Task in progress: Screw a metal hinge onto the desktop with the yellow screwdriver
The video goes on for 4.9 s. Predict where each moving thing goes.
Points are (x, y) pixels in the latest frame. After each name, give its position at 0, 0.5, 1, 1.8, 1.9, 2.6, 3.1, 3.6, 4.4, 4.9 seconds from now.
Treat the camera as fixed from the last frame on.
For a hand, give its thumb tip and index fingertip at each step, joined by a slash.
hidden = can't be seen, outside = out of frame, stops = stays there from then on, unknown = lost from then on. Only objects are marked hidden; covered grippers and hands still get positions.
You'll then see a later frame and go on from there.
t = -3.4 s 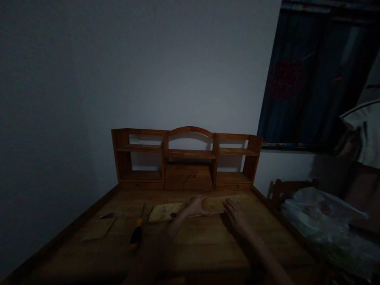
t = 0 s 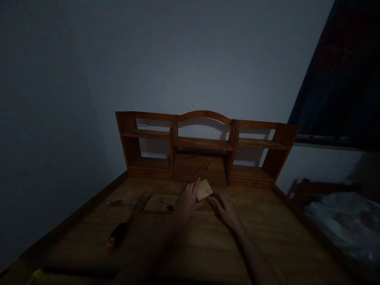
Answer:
small thin wooden board: (202, 191) (98, 224) stops
metal hinge: (115, 203) (115, 203) (114, 204) (210, 195) (210, 198) (210, 194) stops
left hand: (201, 198)/(199, 178) (108, 225)/(89, 214) (113, 206)/(113, 204) (209, 193)/(211, 194) (209, 194)/(211, 195) (208, 194)/(205, 190) (206, 195)/(206, 192) (208, 196)/(207, 191) (208, 196)/(206, 189) (208, 195)/(204, 186)
right hand: (214, 201)/(213, 195) (213, 203)/(209, 196) (215, 201)/(210, 196) (215, 199)/(214, 194) (215, 198)/(214, 193) (214, 192)/(213, 193) (214, 193)/(213, 192) stops

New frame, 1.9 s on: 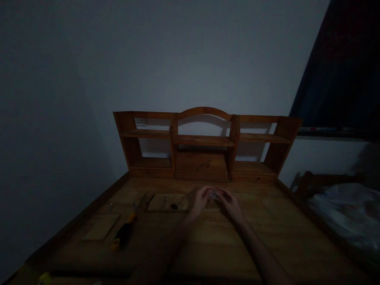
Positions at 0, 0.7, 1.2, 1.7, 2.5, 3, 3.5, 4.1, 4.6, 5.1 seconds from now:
left hand: (212, 191)/(214, 191) (210, 191)/(208, 187) (209, 192)/(209, 188) (211, 192)/(210, 188) (211, 193)/(209, 186) stops

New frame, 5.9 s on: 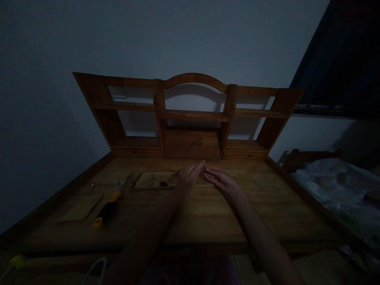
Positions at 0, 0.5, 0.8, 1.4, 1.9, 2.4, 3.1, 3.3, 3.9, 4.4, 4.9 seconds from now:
metal hinge: (204, 169) (206, 168) (207, 172) (204, 184) stops
left hand: (200, 172)/(204, 162) (203, 170)/(196, 157) (204, 171)/(199, 160) (202, 181)/(201, 172) (202, 182)/(202, 172) (201, 178)/(201, 173) (161, 155)/(161, 155) unknown
right hand: (208, 171)/(208, 169) (210, 166)/(211, 166) (210, 169)/(212, 169) (206, 179)/(208, 181) (207, 182)/(205, 181) (206, 192)/(201, 183) stops

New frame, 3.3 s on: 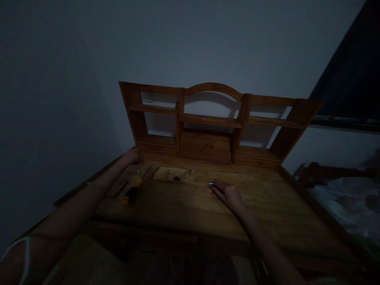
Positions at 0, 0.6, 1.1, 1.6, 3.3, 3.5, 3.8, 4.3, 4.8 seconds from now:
yellow and black screwdriver: (134, 190) (134, 190) (134, 190) (134, 190) (136, 173) (185, 128) (224, 131) (223, 145) (217, 149)
right hand: (214, 189)/(211, 183) (214, 189)/(211, 183) (215, 188)/(211, 183) (215, 188)/(211, 183) (142, 176)/(134, 169) (179, 136)/(181, 127) (215, 134)/(219, 130) (218, 148)/(222, 147) (212, 151)/(216, 150)

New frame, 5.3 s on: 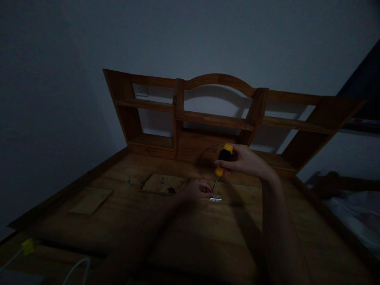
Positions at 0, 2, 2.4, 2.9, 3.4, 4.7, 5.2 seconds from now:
yellow and black screwdriver: (223, 160) (213, 163) (216, 160) (220, 159) (219, 159) (217, 161) (220, 162)
left hand: (215, 197)/(212, 194) (214, 197)/(212, 196) (164, 190)/(165, 190) unknown
right hand: (217, 163)/(221, 161) (208, 163)/(214, 158) (210, 159)/(214, 152) (214, 157)/(219, 150) (216, 157)/(218, 151) (215, 155)/(210, 146) (220, 155)/(214, 149)

